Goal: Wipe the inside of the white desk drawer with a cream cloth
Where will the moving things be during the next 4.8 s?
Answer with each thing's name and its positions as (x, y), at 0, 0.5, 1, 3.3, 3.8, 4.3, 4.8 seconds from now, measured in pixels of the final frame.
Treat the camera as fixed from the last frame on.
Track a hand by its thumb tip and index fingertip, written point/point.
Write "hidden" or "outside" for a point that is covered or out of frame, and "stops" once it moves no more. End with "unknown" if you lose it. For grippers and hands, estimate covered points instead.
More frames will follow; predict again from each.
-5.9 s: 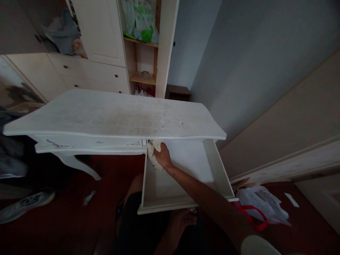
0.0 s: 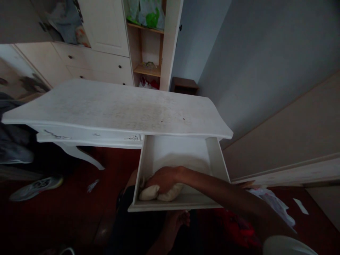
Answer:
cream cloth: (161, 191) (163, 190) (201, 188) (197, 156) (186, 158) (155, 160) (159, 188)
white desk drawer: (181, 170) (183, 169) (182, 168) (173, 175) (175, 175) (179, 174) (181, 172)
right hand: (158, 194)/(148, 194) (163, 192)/(151, 196) (201, 191)/(188, 193) (193, 148)/(195, 147) (185, 148)/(185, 144) (148, 150)/(150, 140) (156, 187)/(144, 173)

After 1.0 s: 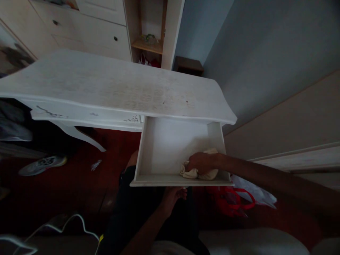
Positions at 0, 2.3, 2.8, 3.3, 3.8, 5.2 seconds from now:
cream cloth: (199, 169) (197, 141) (186, 142) (155, 142) (159, 167) (192, 171)
white desk drawer: (182, 150) (173, 157) (174, 157) (178, 156) (180, 154) (175, 153)
right hand: (199, 172)/(186, 173) (194, 132)/(195, 132) (186, 132)/(186, 128) (148, 132)/(150, 123) (156, 167)/(144, 154) (197, 187)/(186, 180)

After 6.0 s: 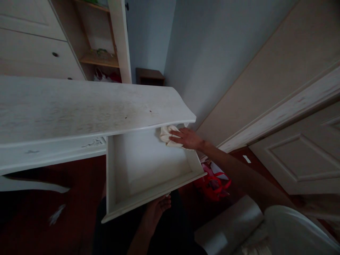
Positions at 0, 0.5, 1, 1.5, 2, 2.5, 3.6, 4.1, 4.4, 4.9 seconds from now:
cream cloth: (170, 136) (163, 134) (185, 160) (163, 173) (140, 174) (150, 155) (155, 109) (161, 109) stops
white desk drawer: (151, 169) (151, 168) (152, 166) (158, 160) (159, 160) (160, 161) (156, 160) (158, 160) (158, 160) (157, 154)
left hand: (166, 195)/(166, 195) (166, 194)/(166, 195) (166, 195)/(166, 195) (167, 195)/(168, 196) (167, 195)/(168, 197) (166, 195)/(168, 197) (158, 202)/(163, 198) (159, 198)/(165, 197) (161, 194)/(167, 196) (162, 171)/(165, 174)
right hand: (179, 143)/(169, 139) (167, 139)/(161, 131) (178, 159)/(178, 156) (157, 187)/(152, 188) (123, 189)/(124, 190) (140, 148)/(130, 143) (163, 105)/(162, 94) (182, 108)/(181, 112) (182, 110)/(180, 111) (181, 112)/(179, 113)

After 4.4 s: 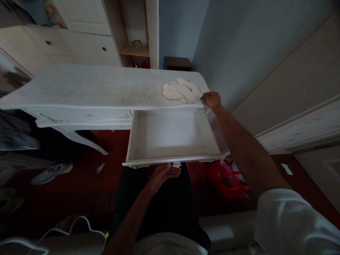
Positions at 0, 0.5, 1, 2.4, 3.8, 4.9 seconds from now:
cream cloth: (181, 91) (181, 91) (181, 91) (181, 91) (154, 123) (177, 123)
white desk drawer: (172, 137) (172, 131) (166, 120) (169, 117) stops
left hand: (170, 164)/(176, 168) (174, 145)/(176, 150) (168, 120)/(169, 127) (161, 87)/(162, 92) (151, 84)/(151, 86) (150, 84)/(151, 85)
right hand: (204, 95)/(202, 97) (203, 97)/(200, 98) (202, 98)/(199, 99) (209, 92)/(204, 97) (155, 127)/(148, 118) (178, 126)/(171, 125)

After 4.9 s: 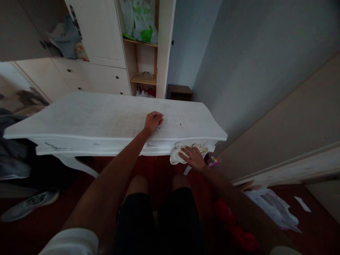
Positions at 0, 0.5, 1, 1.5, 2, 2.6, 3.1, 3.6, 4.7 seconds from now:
cream cloth: (186, 153) (204, 148) (174, 152) (163, 151) (176, 154) (218, 135) (180, 119) (180, 120) (185, 120)
right hand: (187, 156)/(179, 154) (203, 149)/(206, 140) (172, 153)/(170, 144) (159, 154)/(154, 144) (177, 159)/(171, 151) (215, 139)/(220, 130) (177, 123)/(176, 115) (189, 126)/(187, 123) (181, 146)/(176, 154)

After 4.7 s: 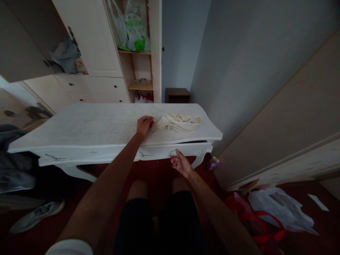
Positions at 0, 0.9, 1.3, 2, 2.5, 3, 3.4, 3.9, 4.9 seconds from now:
cream cloth: (178, 122) (178, 122) (178, 122) (178, 122) (176, 122) (174, 140) (153, 162) (156, 179) (157, 168)
white desk drawer: (173, 151) (175, 168) (175, 175) (175, 175) (175, 175) (175, 175) (176, 175) (178, 177) (179, 178)
left hand: (153, 119)/(154, 119) (152, 119)/(153, 120) (152, 119)/(153, 120) (155, 120)/(156, 122) (196, 132)/(192, 112) (183, 148)/(189, 132) (155, 168)/(160, 158) (159, 167)/(156, 152) (152, 160)/(149, 152)
right hand: (176, 149)/(172, 157) (183, 191)/(174, 202) (184, 205)/(174, 216) (185, 208)/(175, 214) (173, 211)/(171, 206) unknown

